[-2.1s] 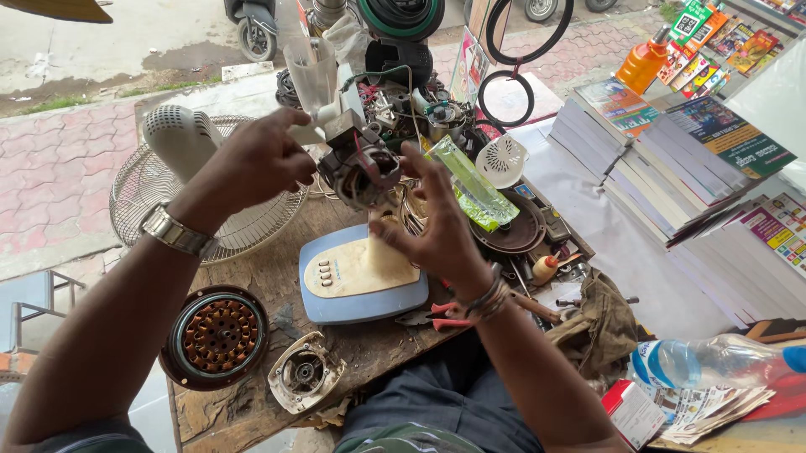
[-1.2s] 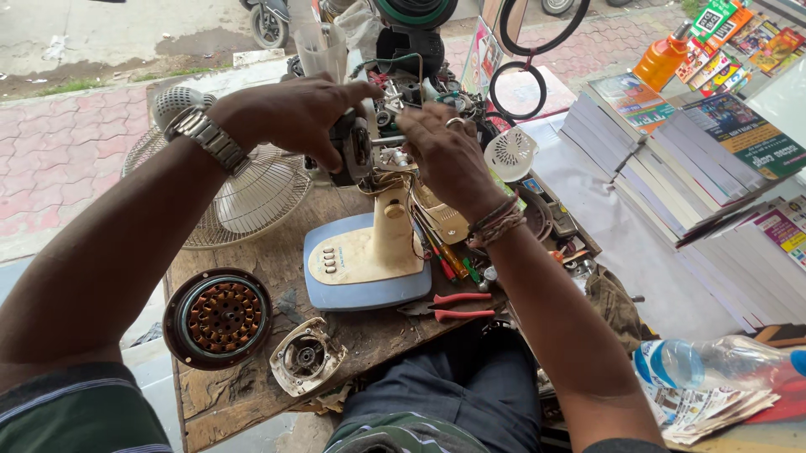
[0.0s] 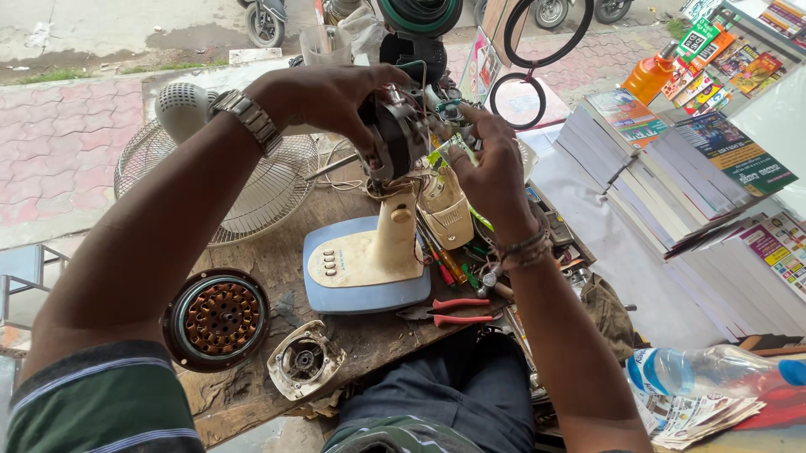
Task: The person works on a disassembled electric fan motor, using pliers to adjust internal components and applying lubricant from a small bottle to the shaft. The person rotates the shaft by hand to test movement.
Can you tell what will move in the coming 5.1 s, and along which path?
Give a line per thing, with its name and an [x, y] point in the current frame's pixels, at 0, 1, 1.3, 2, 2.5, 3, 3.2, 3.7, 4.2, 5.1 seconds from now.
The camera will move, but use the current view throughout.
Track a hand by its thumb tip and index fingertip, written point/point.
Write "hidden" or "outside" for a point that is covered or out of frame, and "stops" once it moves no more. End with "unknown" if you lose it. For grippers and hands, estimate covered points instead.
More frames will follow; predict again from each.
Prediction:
metal fan motor with shaft: [393, 136] [364, 176] [367, 167] [366, 154] [382, 158] [389, 159] [387, 164] [384, 167] [373, 179] [365, 187]
left hand: [370, 158]/[409, 83] [386, 174]/[338, 96] [356, 192]/[367, 87] [328, 145]/[331, 73] [391, 173]/[346, 65] [368, 189]/[398, 88] [386, 186]/[407, 92] [357, 193]/[369, 94] [348, 142]/[350, 128] [367, 207]/[362, 106]
right hand: [451, 150]/[460, 109] [362, 278]/[374, 219] [440, 178]/[448, 134] [367, 223]/[367, 189] [385, 256]/[399, 188] [432, 213]/[441, 174] [456, 197]/[481, 155] [426, 207]/[420, 164] [347, 293]/[362, 237] [529, 279]/[536, 266]

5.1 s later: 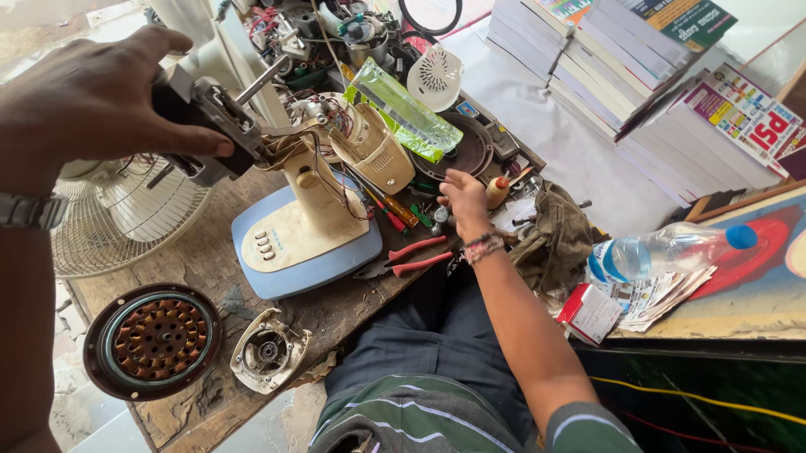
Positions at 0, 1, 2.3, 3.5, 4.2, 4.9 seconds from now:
metal fan motor with shaft: [212, 130] [257, 109] [281, 109] [333, 61] [342, 49] [337, 34]
green plastic packet: [403, 111] [589, 86] [625, 151] stops
white vented plastic motor cover: [435, 78] [435, 78] [435, 78] [435, 78] [435, 78] [454, 57]
round brown speaker: [456, 148] [456, 148] [473, 142] [513, 112] stops
left hand: [218, 149]/[173, 41] [269, 133]/[213, 29] [289, 144]/[245, 40] [363, 82]/outside [364, 70]/outside [362, 59]/outside
right hand: [440, 179]/[447, 165] [607, 144]/[626, 120] [478, 149]/[463, 154] [503, 107]/[493, 113] [453, 94]/[455, 96] [435, 82]/[452, 80]

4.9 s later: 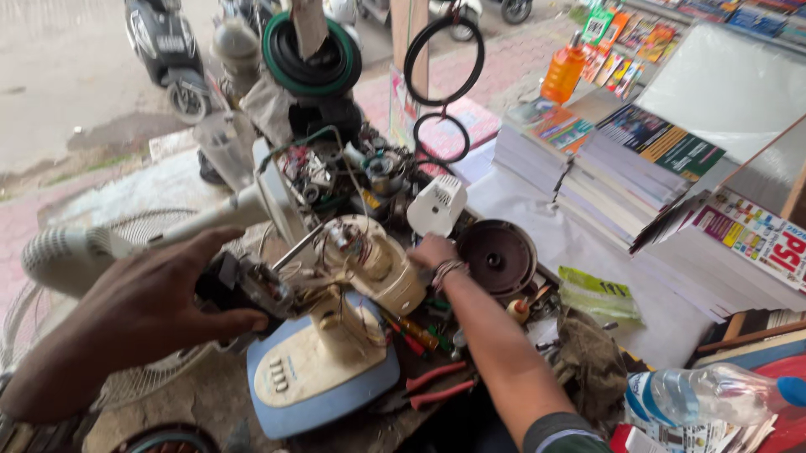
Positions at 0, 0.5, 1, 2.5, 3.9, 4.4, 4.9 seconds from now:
metal fan motor with shaft: [246, 296] [211, 294] [186, 364] [92, 409] [141, 357] [128, 379] [122, 389]
blue-handled long-nose pliers: hidden [467, 332] outside outside outside outside outside
left hand: [264, 323]/[237, 228] [229, 339]/[201, 224] [209, 412]/[171, 264] outside/[164, 301] [61, 426]/[128, 258] [195, 340]/[57, 406] [181, 346]/[54, 411]
right hand: [406, 249]/[425, 244] [474, 374]/[452, 342] outside outside outside outside outside

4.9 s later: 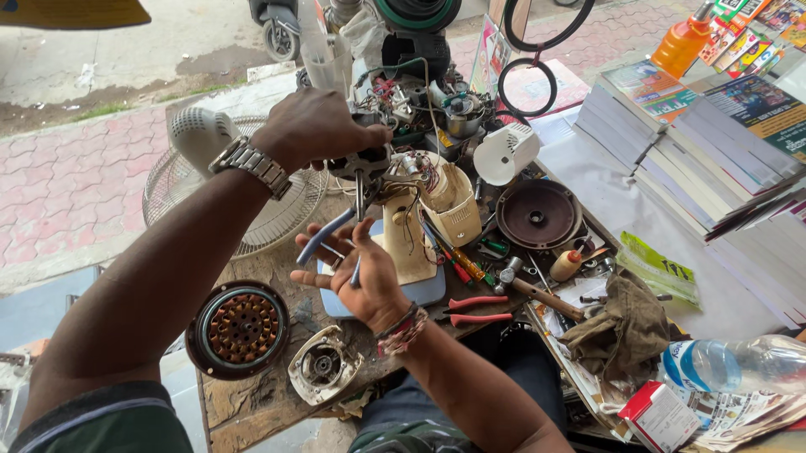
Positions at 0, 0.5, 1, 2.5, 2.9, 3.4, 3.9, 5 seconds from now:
blue-handled long-nose pliers: [350, 224] [356, 221] [362, 212] [340, 220] [343, 220] [348, 219] [358, 212] [410, 239]
left hand: [387, 138]/[334, 153] [392, 135]/[333, 150] [390, 141]/[346, 106] [388, 140]/[335, 141] [386, 138]/[334, 144] [383, 136]/[330, 144] [384, 155]/[373, 93] [387, 161]/[370, 78]
right hand: [370, 217]/[336, 226] [359, 230]/[340, 227] [359, 233]/[342, 222] [328, 248]/[319, 220] [340, 250]/[326, 222] [341, 246]/[325, 224] [348, 236]/[336, 222] [422, 264]/[388, 228]

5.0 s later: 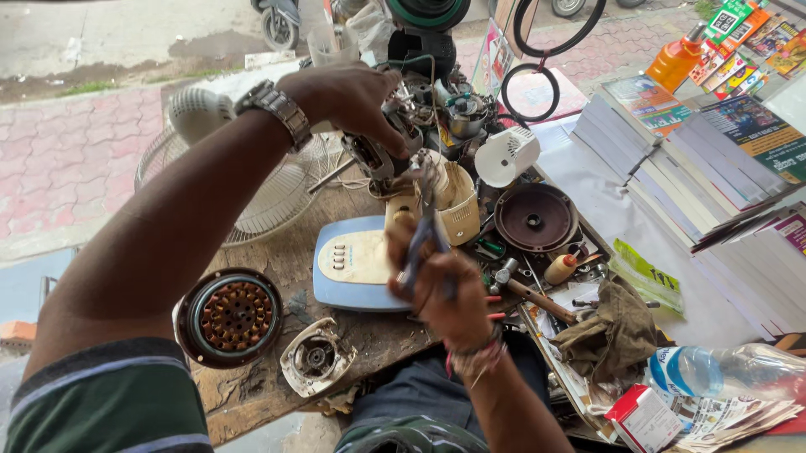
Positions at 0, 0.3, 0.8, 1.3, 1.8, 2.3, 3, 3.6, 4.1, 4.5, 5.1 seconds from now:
blue-handled long-nose pliers: [426, 233] [484, 228] [410, 260] [399, 227] [381, 243] [364, 218] [359, 203] [363, 204] [370, 199] [362, 209] [359, 203]
left hand: [406, 156]/[392, 74] [399, 151]/[387, 79] [397, 151]/[373, 94] [394, 148]/[378, 76] [402, 146]/[382, 66] [395, 145]/[375, 74] [401, 147]/[377, 76] [401, 147]/[383, 67] [370, 167]/[434, 112] [413, 134]/[385, 76] [403, 117]/[348, 127]
right hand: [437, 258]/[403, 221] [471, 257]/[443, 207] [413, 288]/[385, 268] [398, 244]/[373, 229] [379, 281]/[357, 246] [350, 263]/[338, 221] [353, 234]/[341, 208] [358, 228]/[340, 201] [372, 225]/[349, 201] [362, 242]/[339, 203] [351, 235]/[339, 200]

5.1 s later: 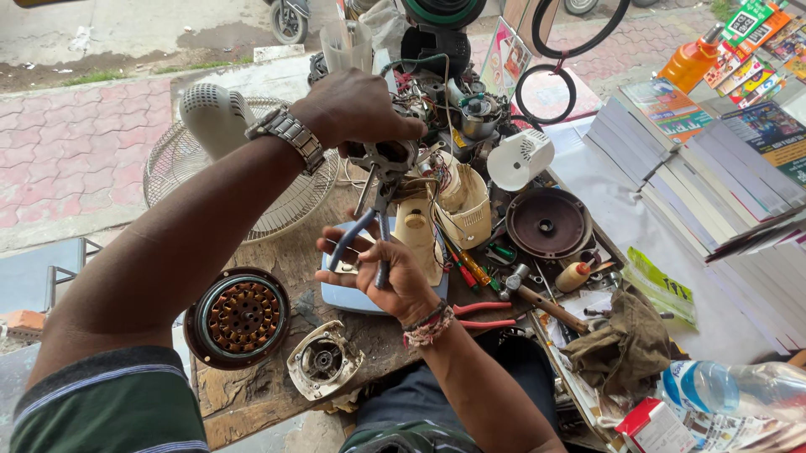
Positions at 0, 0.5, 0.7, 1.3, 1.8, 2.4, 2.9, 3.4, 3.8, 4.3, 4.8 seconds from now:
metal fan motor with shaft: [383, 151] [393, 149] [394, 144] [402, 142] [415, 143] [406, 148] [408, 150] [409, 158] [409, 158] [389, 153] [396, 159]
blue-handled long-nose pliers: [374, 219] [384, 217] [386, 215] [389, 216] [395, 219] [389, 292] [418, 344] [415, 361] [424, 362] [414, 367] [411, 366]
left hand: [421, 131]/[364, 140] [426, 139]/[366, 138] [427, 145]/[391, 87] [423, 161]/[395, 103] [416, 175]/[429, 103] [417, 173]/[413, 82] [405, 170]/[432, 85] [404, 173]/[418, 89] [407, 170]/[397, 100] [410, 153]/[391, 95] [418, 164]/[399, 85]
right hand: [365, 253]/[353, 215] [377, 250]/[361, 229] [380, 249]/[364, 229] [382, 248]/[366, 229] [392, 250]/[376, 234] [394, 345]/[382, 293] [426, 370]/[430, 336] [437, 390]/[429, 357] [435, 391]/[433, 363] [425, 396]/[423, 366] [426, 394]/[422, 363]

